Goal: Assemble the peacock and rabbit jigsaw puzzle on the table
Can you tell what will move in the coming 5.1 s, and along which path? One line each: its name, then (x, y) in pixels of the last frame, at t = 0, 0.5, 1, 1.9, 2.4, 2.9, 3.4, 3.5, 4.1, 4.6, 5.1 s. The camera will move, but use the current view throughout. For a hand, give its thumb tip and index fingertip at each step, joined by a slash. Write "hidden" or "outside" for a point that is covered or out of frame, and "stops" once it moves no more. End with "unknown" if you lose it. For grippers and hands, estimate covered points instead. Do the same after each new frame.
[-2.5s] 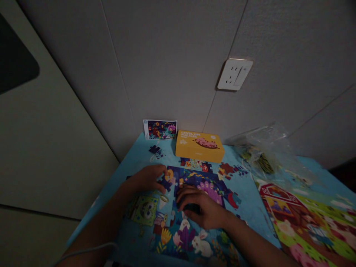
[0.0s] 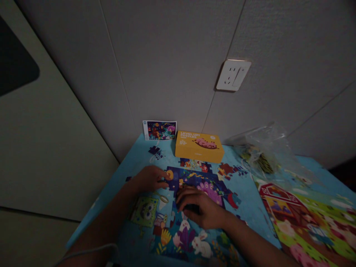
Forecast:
reddish-brown puzzle piece: hidden (143, 184) (154, 184) (156, 183) (156, 183) (156, 183) (156, 183) (156, 183) (155, 180) (155, 180) (159, 184)
dark navy and maroon puzzle piece: (129, 179) (129, 179) (129, 179) (129, 179) (140, 181) (154, 176) (148, 162) (147, 162) hidden hidden hidden
left hand: (167, 186)/(169, 181) (144, 177)/(138, 176) (149, 182)/(149, 179) (145, 168)/(142, 169) (136, 186)/(136, 177) (158, 187)/(151, 183) (154, 165)/(152, 165) (154, 162)/(152, 161) (159, 192)/(156, 179) (154, 192)/(156, 177) (157, 196)/(159, 181)

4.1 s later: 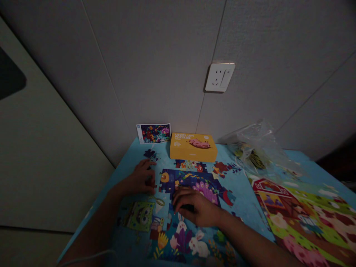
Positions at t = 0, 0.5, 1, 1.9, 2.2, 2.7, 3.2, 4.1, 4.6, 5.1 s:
reddish-brown puzzle piece: (150, 183) (151, 183) (155, 187) (155, 184) (155, 182) (155, 181) (153, 177) stops
reddish-brown puzzle piece: (220, 168) (220, 168) (220, 168) (220, 168) (220, 168) (220, 168) (219, 168) (182, 188) (164, 188) (159, 187)
left hand: (155, 196)/(152, 182) (150, 196)/(152, 180) (153, 200)/(156, 184) (157, 194)/(157, 179) (157, 183)/(158, 181) (158, 193)/(159, 179) (155, 178)/(155, 175) (176, 192)/(181, 183) (167, 182)/(170, 190) (157, 201)/(160, 184)
right hand: (178, 212)/(176, 217) (178, 212)/(176, 216) (178, 211)/(176, 216) (178, 211)/(175, 216) (178, 211)/(175, 216) (178, 211)/(175, 216) (218, 168)/(221, 160) (180, 194)/(180, 195) stops

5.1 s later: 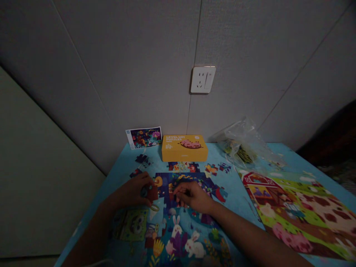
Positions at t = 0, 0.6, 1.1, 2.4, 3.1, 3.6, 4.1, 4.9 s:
reddish-brown puzzle piece: (152, 193) (151, 191) (154, 193) hidden (143, 180) stops
orange and light blue puzzle piece: (211, 170) (211, 170) (211, 170) (211, 170) (209, 171) (170, 204) (155, 209) (156, 202)
left hand: (151, 207)/(153, 189) (145, 184)/(152, 182) (146, 181)/(147, 179) unknown
right hand: (175, 196)/(174, 198) (175, 196)/(174, 197) (174, 196)/(174, 197) (210, 168)/(214, 164) (210, 166)/(213, 165) (175, 198)/(177, 196) (176, 196)/(179, 199) (176, 195)/(179, 199)

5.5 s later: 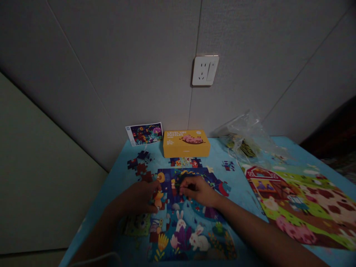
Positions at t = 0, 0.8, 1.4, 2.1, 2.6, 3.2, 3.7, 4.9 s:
orange and light blue puzzle piece: (159, 200) (159, 201) (159, 205) (160, 209) (160, 210) (160, 211) (160, 214) (159, 214)
left hand: (154, 210)/(157, 196) (156, 211)/(159, 196) (156, 216)/(159, 201) (159, 223)/(159, 207) (166, 214)/(161, 209) (162, 217)/(159, 210) (163, 220)/(159, 209) unknown
right hand: (179, 191)/(182, 195) (179, 191)/(182, 195) (179, 191)/(182, 195) (179, 191)/(182, 195) (179, 191)/(182, 195) (179, 191)/(182, 195) (179, 191)/(182, 195) (219, 189)/(221, 178)

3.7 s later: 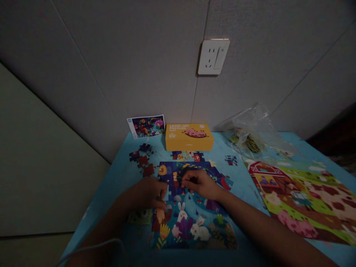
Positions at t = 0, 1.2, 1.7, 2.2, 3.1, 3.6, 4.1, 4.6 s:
dark blue patterned puzzle piece: hidden (233, 207) (233, 207) (235, 207) (158, 178) (156, 179) (154, 183) (153, 181)
right hand: (181, 183)/(184, 187) (221, 182)/(223, 172) (227, 189)/(233, 180) (238, 216)/(238, 202) (163, 176)/(163, 177) stops

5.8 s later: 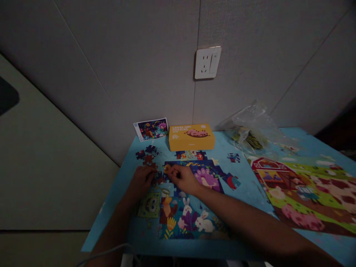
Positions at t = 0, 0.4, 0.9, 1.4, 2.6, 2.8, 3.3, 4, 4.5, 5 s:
reddish-brown puzzle piece: (154, 166) hidden hidden hidden hidden hidden hidden (151, 168) (149, 170) (156, 176)
left hand: (155, 173)/(158, 173) (160, 180)/(160, 173) (161, 182)/(161, 174) (160, 182)/(161, 174) (159, 180)/(162, 176) (159, 180)/(162, 176) (158, 181)/(162, 179) (149, 172)/(147, 162) (149, 173)/(144, 165) (156, 174)/(155, 163)

